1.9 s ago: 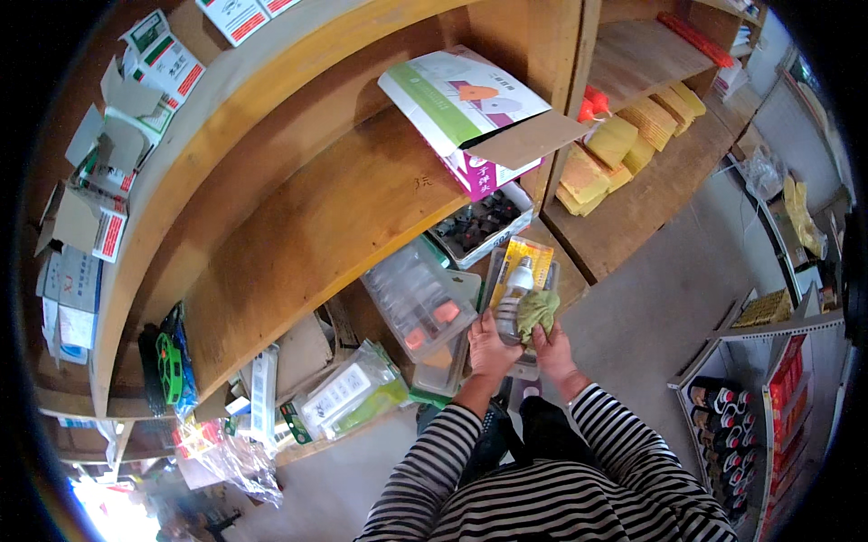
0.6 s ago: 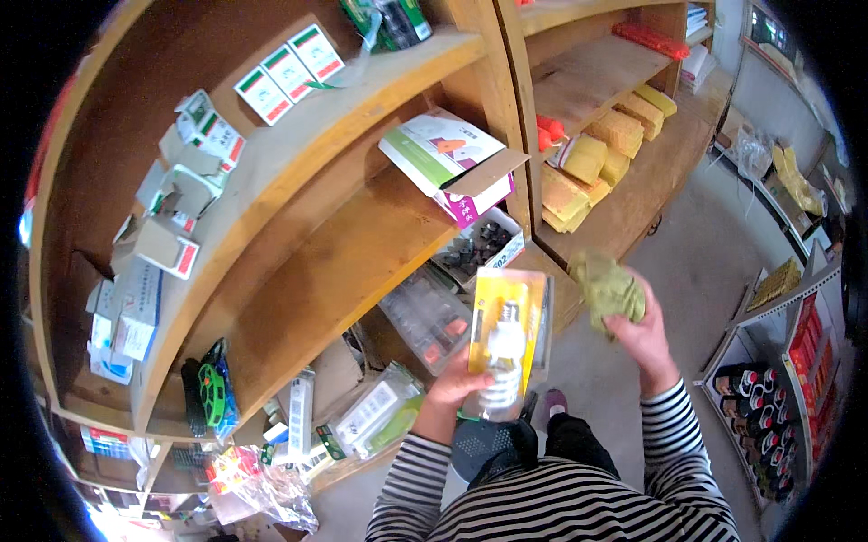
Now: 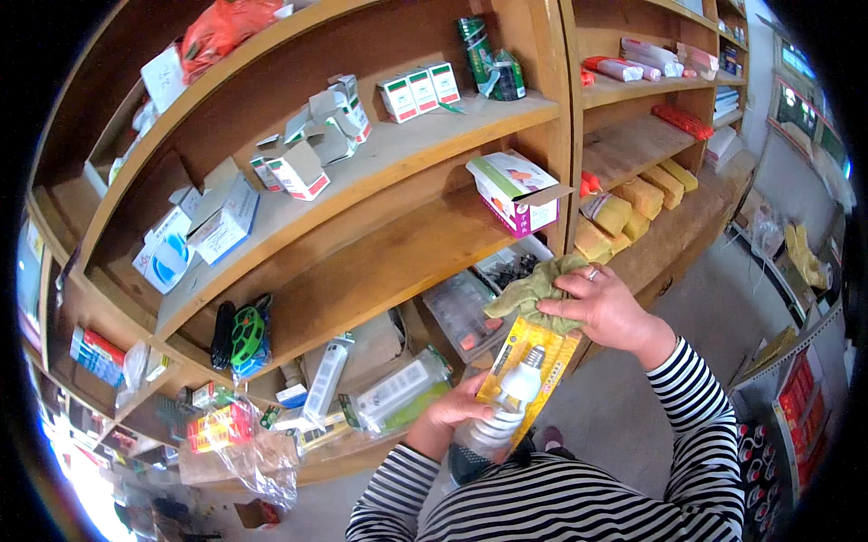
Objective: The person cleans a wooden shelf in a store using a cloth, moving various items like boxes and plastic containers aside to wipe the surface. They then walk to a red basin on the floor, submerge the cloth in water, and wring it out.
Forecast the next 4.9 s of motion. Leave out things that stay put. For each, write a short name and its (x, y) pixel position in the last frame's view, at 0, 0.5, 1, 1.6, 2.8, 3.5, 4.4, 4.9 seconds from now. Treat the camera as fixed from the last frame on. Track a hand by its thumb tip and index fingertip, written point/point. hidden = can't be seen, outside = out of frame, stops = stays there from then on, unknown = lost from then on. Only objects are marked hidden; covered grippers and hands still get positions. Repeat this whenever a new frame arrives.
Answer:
green cleaning cloth: (538, 291) (570, 274) (502, 399) (498, 385) (406, 367) (395, 296) (466, 320) (468, 334)
spiral light bulb in yellow blister pack: (521, 385) (482, 383) (442, 360) (431, 341) (464, 376) (436, 343) (409, 328) (394, 320)
left hand: (491, 413)/(516, 374) (465, 411)/(480, 365) (437, 382)/(449, 345) (436, 363)/(431, 330) (457, 392)/(456, 361) (424, 353)/(432, 340) unknown
right hand: (573, 327)/(545, 306) (585, 300)/(564, 284) (531, 408)/(507, 401) (519, 382)/(500, 370) (437, 366)/(440, 364) (428, 329)/(407, 307) (478, 366)/(468, 336) (486, 372)/(472, 353)

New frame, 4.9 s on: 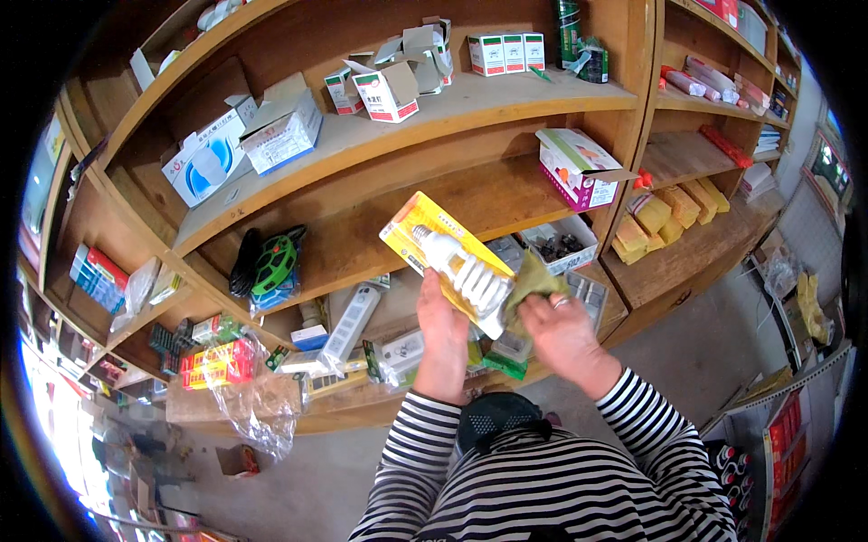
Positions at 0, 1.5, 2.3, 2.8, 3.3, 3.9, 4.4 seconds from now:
green cleaning cloth: (532, 287) (528, 276) hidden hidden (585, 347) (633, 289) (643, 301)
spiral light bulb in yellow blister pack: (452, 264) (462, 319) (442, 521) (479, 521) (532, 393) (506, 255) (473, 209)
left hand: (428, 272)/(442, 258) (448, 309)/(463, 303) (412, 516)/(418, 502) (455, 507)/(461, 494) (506, 394)/(516, 384) (476, 266)/(477, 263) (450, 211)/(448, 208)
right hand: (543, 329)/(533, 308) (547, 266)/(534, 255) (394, 499)/(376, 507) (473, 482)/(456, 496) (601, 316)/(571, 320) (640, 264)/(621, 276) (657, 281)/(639, 286)

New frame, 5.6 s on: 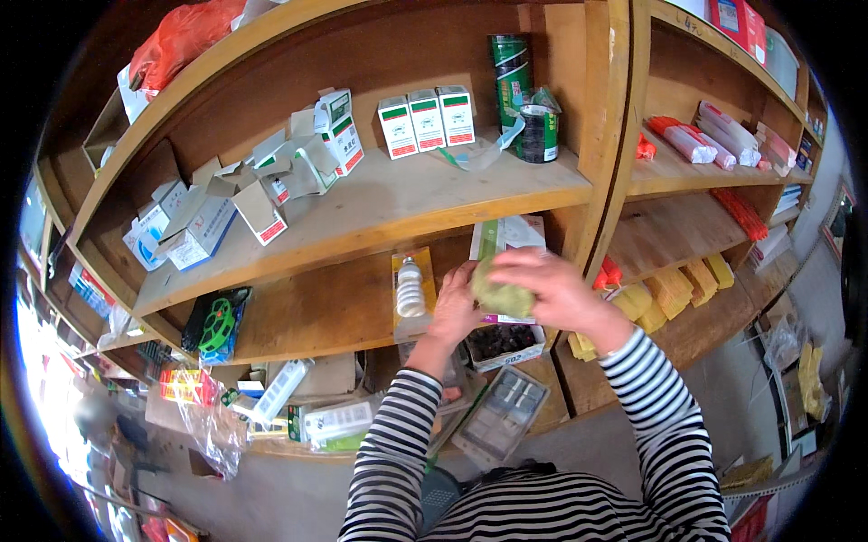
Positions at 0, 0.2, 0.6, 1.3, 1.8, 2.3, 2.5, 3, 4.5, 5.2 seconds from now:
green cleaning cloth: (502, 291) (488, 314) (542, 309) (546, 264) (476, 237) (484, 279) (489, 247) (513, 245) (561, 385) (555, 412)
spiral light bulb in yellow blister pack: (411, 290) (411, 290) (411, 290) (411, 290) (411, 290) (411, 290) (411, 290) (411, 290) (416, 290) (464, 277)
left hand: (491, 305)/(492, 270) (487, 302)/(490, 273) (484, 299)/(495, 272) (481, 317)/(498, 296) (493, 319)/(505, 299) (489, 315)/(494, 306) (487, 317)/(493, 308) (487, 305)/(487, 297) (426, 296)/(391, 269) (464, 268)/(439, 262)
right hand: (527, 299)/(502, 282) (511, 317)/(489, 321) (553, 329)/(539, 331) (568, 274)/(544, 252) (483, 227)/(481, 215) (504, 293)/(481, 273) (501, 250)/(493, 233) (529, 263)/(523, 236) (562, 374)/(561, 356) (556, 400)/(547, 389)

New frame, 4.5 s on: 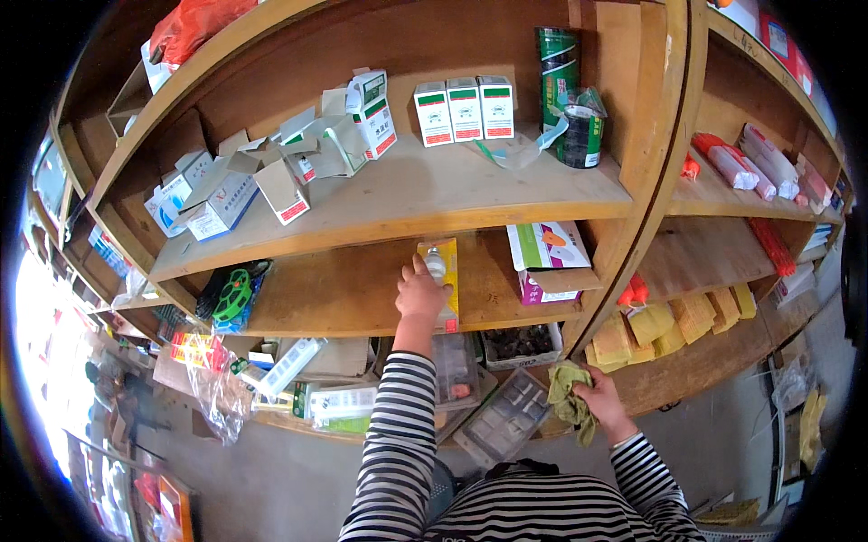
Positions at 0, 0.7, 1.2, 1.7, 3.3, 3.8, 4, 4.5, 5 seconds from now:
green cleaning cloth: (571, 397) (561, 424) (463, 456) outside hidden hidden hidden hidden hidden
spiral light bulb in yellow blister pack: (438, 282) (488, 275) (490, 295) hidden hidden hidden hidden hidden hidden
left hand: (447, 289)/(415, 256) (490, 265)/(464, 255) (407, 497)/(412, 491) outside unknown
right hand: (574, 386)/(575, 367) (564, 412)/(556, 398) (469, 428)/(446, 440) outside unknown

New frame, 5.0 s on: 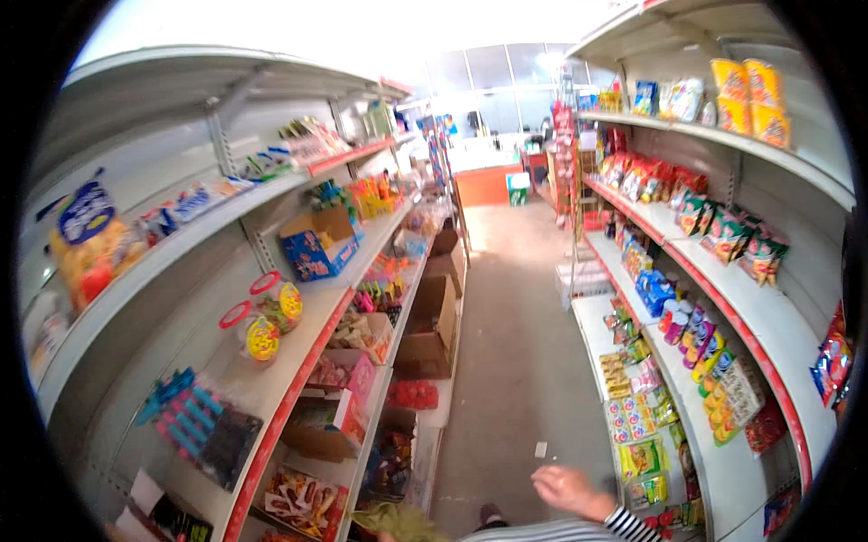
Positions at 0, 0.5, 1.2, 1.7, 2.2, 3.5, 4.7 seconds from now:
green cleaning cloth: (396, 523) (505, 338) (461, 258) (504, 220) (497, 201) (517, 178) (576, 189)
left hand: (394, 506)/(415, 506) (495, 306)/(508, 310) (457, 243)/(467, 246) (500, 206)/(507, 208) (495, 189)/(500, 192) (520, 168)/(522, 169) (555, 198)/(555, 199)
right hand: (538, 489)/(537, 482) (535, 329)/(536, 327) (513, 239)/(513, 239) (515, 209)/(515, 210) (504, 195)/(506, 195) (520, 171)/(523, 173) (575, 187)/(579, 188)

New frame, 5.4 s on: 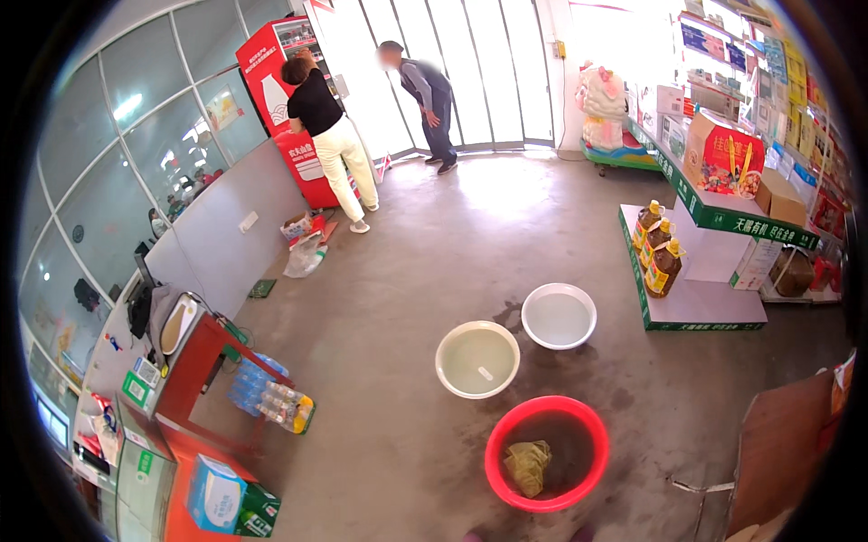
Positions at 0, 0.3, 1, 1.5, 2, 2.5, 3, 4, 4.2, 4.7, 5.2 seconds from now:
green cleaning cloth: (528, 465) (528, 465) (524, 461) (528, 449) (536, 464) (545, 472) (548, 470) (525, 463) (543, 461) (534, 466) (526, 465)
left hand: outside (512, 524)/(514, 522) (556, 504)/(555, 497) (527, 460)/(525, 458) (534, 466)/(524, 458) (538, 465)/(540, 466) (547, 461)/(549, 459) (526, 451)/(532, 452) (534, 453)/(540, 454) (521, 462)/(521, 459) (521, 451)/(531, 452)
right hand: (565, 510)/(567, 506) (549, 499)/(551, 497) (536, 493)/(538, 490) (526, 480)/(528, 478) (547, 468)/(543, 465) (558, 471)/(559, 470) (560, 456)/(547, 456) (521, 472)/(524, 466) (542, 453)/(546, 452) (554, 468)/(564, 457) (517, 475)/(519, 471)

